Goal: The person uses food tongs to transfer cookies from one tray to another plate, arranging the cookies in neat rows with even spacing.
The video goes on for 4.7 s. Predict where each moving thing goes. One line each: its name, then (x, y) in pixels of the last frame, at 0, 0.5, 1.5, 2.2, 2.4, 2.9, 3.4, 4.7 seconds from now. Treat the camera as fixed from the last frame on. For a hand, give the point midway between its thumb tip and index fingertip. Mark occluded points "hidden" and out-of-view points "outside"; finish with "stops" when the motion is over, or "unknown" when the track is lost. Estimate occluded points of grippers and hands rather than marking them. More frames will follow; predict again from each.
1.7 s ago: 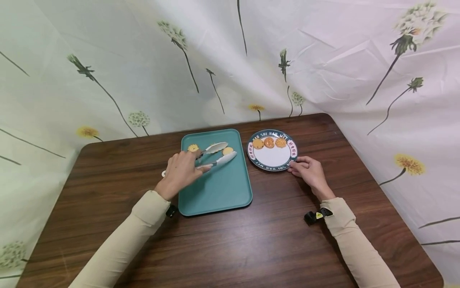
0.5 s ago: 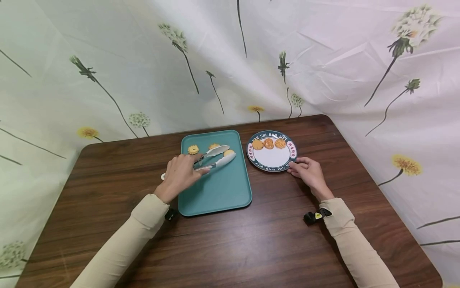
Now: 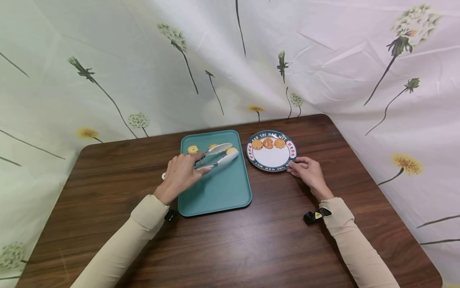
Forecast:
white-tipped metal food tongs: (204, 161) (212, 159) (252, 158) (258, 158) (259, 157) (259, 157) (245, 155) (193, 156)
plain round pale cookie: (231, 151) (241, 150) (277, 155) (283, 154) stops
left hand: (200, 161) (208, 161) (245, 159) (254, 157) (254, 157) (254, 157) (241, 155) (190, 155)

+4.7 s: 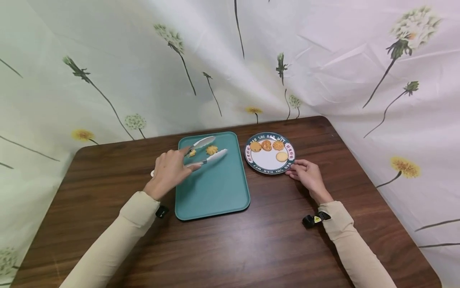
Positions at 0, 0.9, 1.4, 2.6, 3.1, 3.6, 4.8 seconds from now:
white-tipped metal food tongs: (190, 158) (187, 160) (186, 161) (185, 160) (194, 159) (209, 160) (241, 163)
flower-shaped golden cookie: (212, 150) (212, 150) (211, 150) (213, 148) (222, 147) (239, 149) (268, 157)
left hand: (187, 157) (182, 161) (182, 161) (182, 160) (190, 159) (205, 161) (236, 162)

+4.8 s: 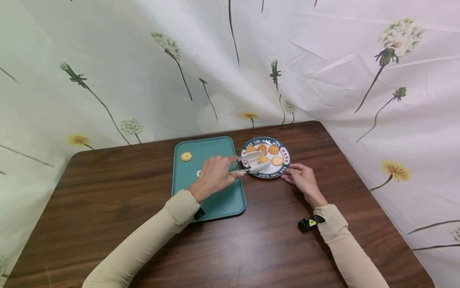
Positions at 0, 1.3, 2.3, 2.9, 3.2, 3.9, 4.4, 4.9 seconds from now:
white-tipped metal food tongs: (236, 166) (213, 162) (174, 164) (163, 165) (162, 166) (163, 169) (165, 168) (174, 167)
yellow swirl ring cookie: (186, 157) (186, 157) (186, 157) (186, 157) (186, 157) (189, 156) (191, 154) (202, 153)
left hand: (232, 166) (209, 163) (170, 164) (158, 169) (158, 169) (159, 168) (162, 166) (172, 165)

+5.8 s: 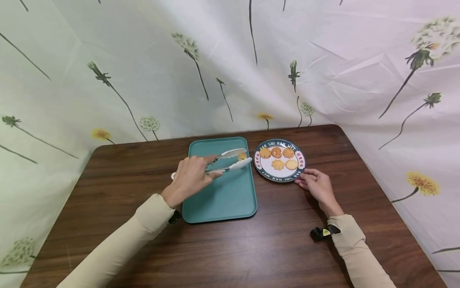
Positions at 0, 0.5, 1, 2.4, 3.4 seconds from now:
white-tipped metal food tongs: (213, 165) (228, 167) (232, 167) (221, 165) (159, 170)
yellow swirl ring cookie: (242, 157) (256, 161) (259, 162) (266, 165) (266, 165)
left hand: (212, 165) (225, 168) (229, 169) (218, 164) (153, 165)

